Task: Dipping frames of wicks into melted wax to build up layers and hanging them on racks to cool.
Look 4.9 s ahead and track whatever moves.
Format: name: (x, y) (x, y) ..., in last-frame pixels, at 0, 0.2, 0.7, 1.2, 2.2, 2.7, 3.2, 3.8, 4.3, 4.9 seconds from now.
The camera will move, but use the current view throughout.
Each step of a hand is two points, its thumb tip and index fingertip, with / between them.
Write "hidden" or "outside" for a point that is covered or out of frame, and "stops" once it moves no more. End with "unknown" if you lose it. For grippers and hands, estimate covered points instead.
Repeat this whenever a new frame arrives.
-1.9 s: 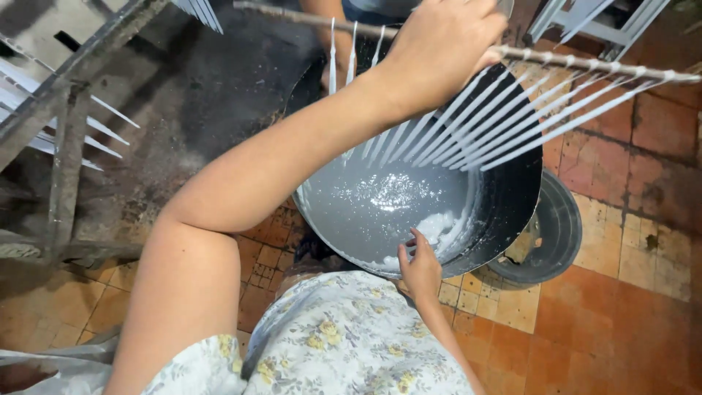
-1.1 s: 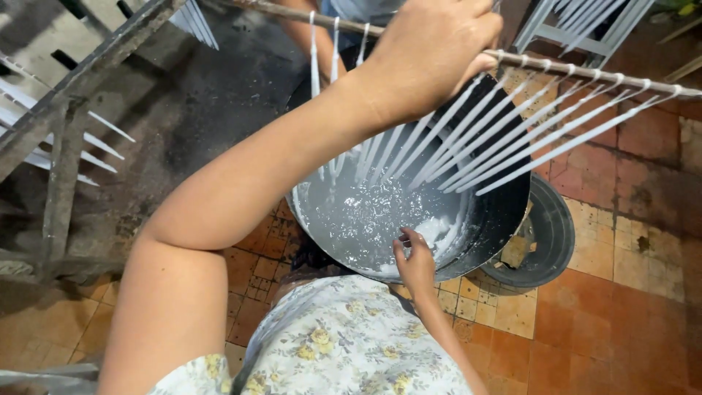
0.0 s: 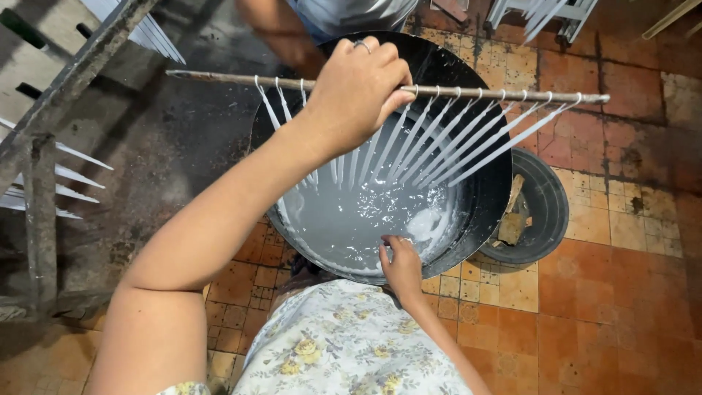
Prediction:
wooden rod with hanging wax-coated wicks: (393, 108) (388, 119) (376, 139) (373, 114) (356, 191) (357, 178) (373, 159) (399, 137) (390, 152) (393, 153)
left hand: (413, 96)/(401, 86) (407, 111)/(397, 101) (396, 135)/(386, 127) (385, 107)/(378, 102) (363, 194)/(361, 192) (364, 182)/(360, 179) (385, 157)/(375, 152) (429, 126)/(416, 110) (364, 142)/(358, 124) (350, 145)/(345, 136)
right hand: (381, 247)/(382, 238) (384, 246)/(382, 241) (385, 245)/(389, 249) (392, 243)/(395, 244) (393, 232)/(394, 232) (390, 237)/(394, 235) (424, 190)/(425, 192) (456, 126)/(460, 115) (451, 145)/(453, 137) (454, 147)/(454, 141)

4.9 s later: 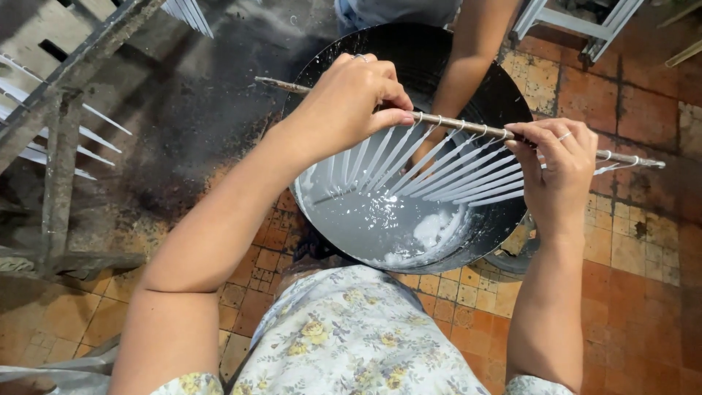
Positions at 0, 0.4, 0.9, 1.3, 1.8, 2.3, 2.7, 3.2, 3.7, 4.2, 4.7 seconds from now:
wooden rod with hanging wax-coated wicks: (450, 134) (475, 125) (485, 128) (440, 130) (406, 119) (383, 155) (372, 173) (377, 171) (404, 143) (457, 64) (513, 34)
left hand: (411, 121)/(405, 112) (520, 122)/(515, 91) (518, 133)/(509, 101) (463, 136)/(459, 118) (422, 123)/(410, 117) (391, 159)/(385, 154) (382, 178)/(377, 174) (388, 174)/(378, 174) (417, 144)/(406, 136) (514, 55)/(492, 24) (540, 19)/(558, 10)
right hand: (510, 134)/(510, 129) (543, 119)/(554, 109) (553, 119)/(558, 111) (529, 134)/(550, 114) (456, 191)/(460, 180) (424, 206)/(426, 194) (419, 210)/(421, 199) (415, 217)/(417, 207) (405, 225)/(406, 214) (406, 232)/(408, 220) (410, 237)/(414, 226)

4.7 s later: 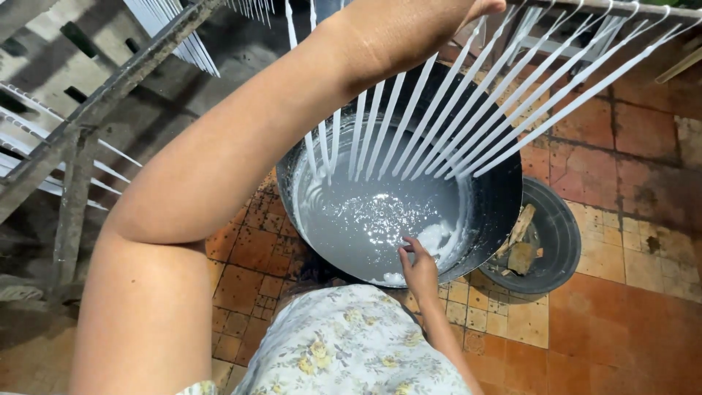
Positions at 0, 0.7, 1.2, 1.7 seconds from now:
wooden rod with hanging wax-coated wicks: (450, 49) (409, 102) (395, 123) (388, 133)
left hand: (468, 35)/(483, 27) (439, 97)/(424, 83) (417, 120)/(402, 115) (409, 131)/(397, 130)

